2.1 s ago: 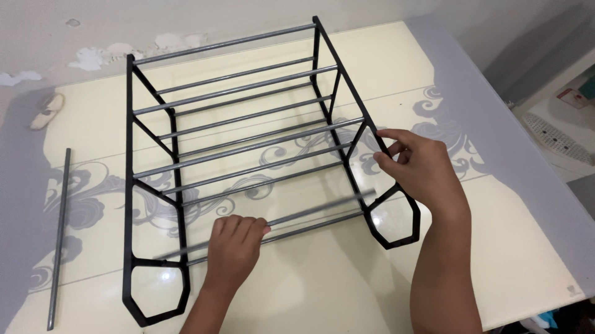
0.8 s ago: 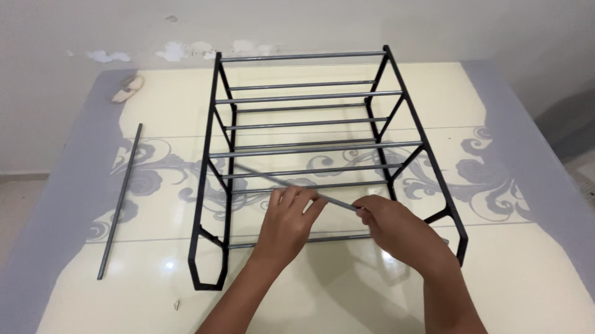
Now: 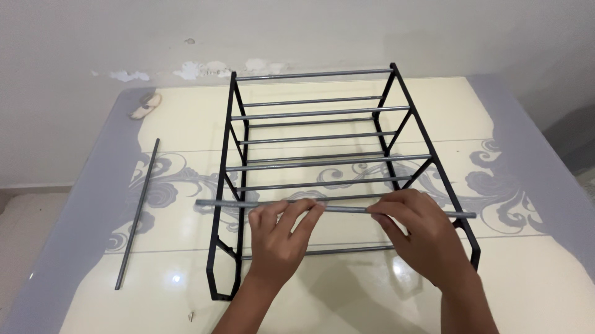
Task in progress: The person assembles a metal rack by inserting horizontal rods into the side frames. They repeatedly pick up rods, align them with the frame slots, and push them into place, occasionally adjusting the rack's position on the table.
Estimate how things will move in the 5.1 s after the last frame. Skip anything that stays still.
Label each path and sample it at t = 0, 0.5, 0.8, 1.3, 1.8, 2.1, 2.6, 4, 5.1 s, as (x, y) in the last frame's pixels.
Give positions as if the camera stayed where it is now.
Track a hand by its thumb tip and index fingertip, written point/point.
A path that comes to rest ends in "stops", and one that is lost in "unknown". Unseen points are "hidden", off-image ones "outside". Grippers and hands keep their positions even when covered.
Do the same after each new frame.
gray metal rod: (335, 209) (344, 198) (155, 266) (294, 213) (356, 205) (362, 225) (349, 242) (102, 204) (136, 209)
left hand: (308, 216)/(319, 203) (290, 213)/(288, 200) (210, 225)/(195, 221) (306, 209)/(311, 205) (299, 202)/(314, 200) (335, 236)/(343, 221) (331, 253)/(341, 246) (105, 184)/(89, 166) (154, 197)/(149, 190)
right hand: (374, 215)/(373, 207) (372, 228)/(369, 230) (351, 242)/(346, 243) (349, 235)/(343, 214) (414, 193)/(400, 197) (395, 201)/(377, 206) (358, 210)/(344, 213) (389, 198)/(376, 201) (382, 201)/(371, 203)

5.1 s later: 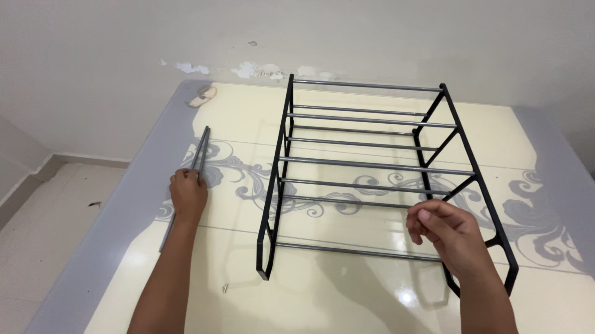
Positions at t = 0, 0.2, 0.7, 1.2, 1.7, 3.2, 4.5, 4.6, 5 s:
gray metal rod: (188, 186) (188, 187) (187, 192) (187, 189) (195, 198) stops
left hand: (200, 179)/(196, 173) (195, 183)/(193, 174) (195, 183)/(191, 174) (197, 182)/(191, 174) (246, 210)/(247, 198) (278, 246)/(283, 240) (242, 239)/(258, 217) (226, 245)/(235, 220) (346, 309)/(357, 304)
right hand: (423, 213)/(411, 213) (419, 212)/(409, 214) (388, 223)/(378, 225) (377, 227)/(368, 227) (331, 247)/(331, 240) (288, 253)/(298, 256) (425, 241)/(428, 232) (475, 240)/(478, 241) (508, 251)/(506, 242)

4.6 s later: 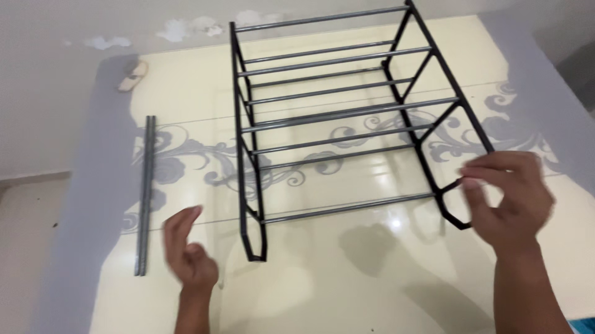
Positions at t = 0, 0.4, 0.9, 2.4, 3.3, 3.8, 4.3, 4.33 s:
gray metal rod: (349, 208) (349, 208) (345, 206) (384, 191) (324, 137) (367, 130) (354, 132) (356, 132)
left hand: (192, 245)/(198, 211) (342, 270)/(352, 263) (373, 206)/(373, 199) (364, 197)/(378, 183) (291, 140)/(285, 135) (326, 133)/(335, 126) (334, 135)/(348, 128) (329, 133)/(345, 127)
right hand: (463, 170)/(467, 170) (489, 166)/(485, 158) (440, 190)/(440, 184) (526, 175)/(522, 174) (387, 132)/(365, 122) (428, 112)/(402, 120) (419, 112)/(396, 118) (416, 115)/(394, 117)

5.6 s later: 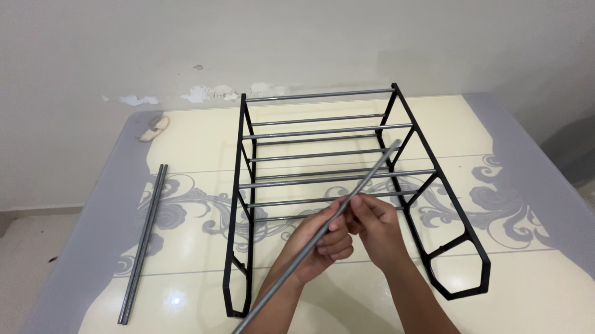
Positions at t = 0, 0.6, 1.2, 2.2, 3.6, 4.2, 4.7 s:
gray metal rod: (324, 232) (357, 183) (340, 192) (181, 202) (156, 234) stops
left hand: (330, 199)/(329, 229) (320, 199)/(328, 191) (307, 199)/(305, 195) (184, 206)/(179, 204) (160, 230)/(146, 224) (158, 230)/(144, 221) (227, 225)/(214, 207)
right hand: (357, 197)/(342, 205) (395, 186)/(388, 183) (379, 190)/(366, 190) (398, 200)/(386, 196) (408, 194)/(398, 193) (398, 192)/(388, 190) (366, 186)/(369, 168)

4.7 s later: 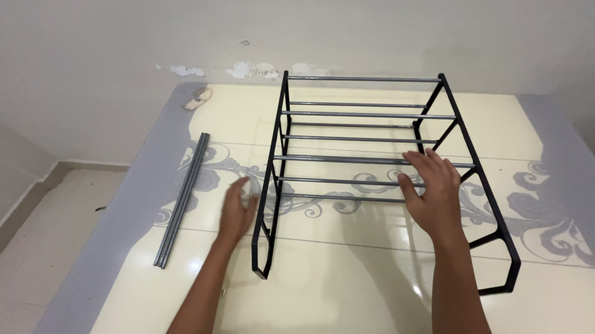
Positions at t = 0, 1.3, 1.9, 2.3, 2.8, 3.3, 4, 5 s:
black-framed metal rack: (370, 173) (373, 188) (374, 191) (380, 192) (388, 195) (359, 200) (362, 206) (368, 204)
gray metal rod: (373, 161) (384, 191) (384, 193) (388, 193) (403, 205) (366, 200) (368, 212) (375, 217)
left hand: (256, 196)/(246, 177) (298, 224)/(304, 219) (300, 228)/(301, 222) (297, 228)/(301, 224) (298, 227)/(299, 221) (266, 203)/(274, 208) (270, 217)/(267, 195) (338, 221)/(334, 211)
right hand: (400, 174)/(405, 156) (296, 214)/(299, 201) (293, 211)/(300, 204) (293, 213)/(304, 207) (303, 217)/(300, 193) (484, 254)/(495, 216) (487, 185)/(484, 171) (483, 205)/(472, 213)

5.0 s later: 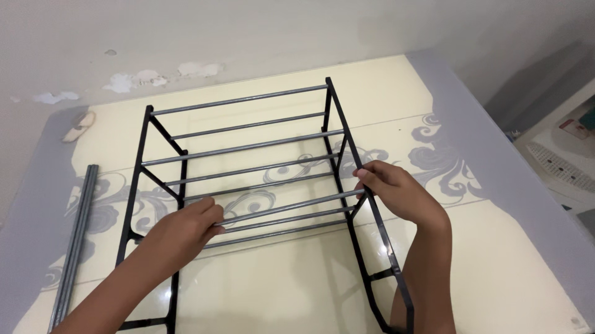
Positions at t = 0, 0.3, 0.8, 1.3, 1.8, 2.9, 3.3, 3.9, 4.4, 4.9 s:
gray metal rod: (256, 215) (256, 212) (238, 189) (234, 204) (222, 207) (245, 171) (245, 170) (251, 171) (215, 199) (245, 174)
left hand: (225, 229)/(218, 219) (216, 225)/(220, 220) (198, 217)/(198, 208) (206, 220)/(209, 206) (168, 224)/(166, 208) (72, 192)/(87, 189) (96, 191)/(100, 183) (85, 173)/(98, 178) (94, 172)/(102, 159) (98, 211)/(91, 204)
right hand: (359, 172)/(356, 180) (359, 169)/(358, 180) (362, 169)/(359, 172) (377, 197)/(391, 142) (370, 192)/(363, 177) (400, 137)/(398, 142) (404, 131)/(396, 146) (384, 159)/(388, 157) (328, 247)/(319, 232) (384, 136)/(379, 132)

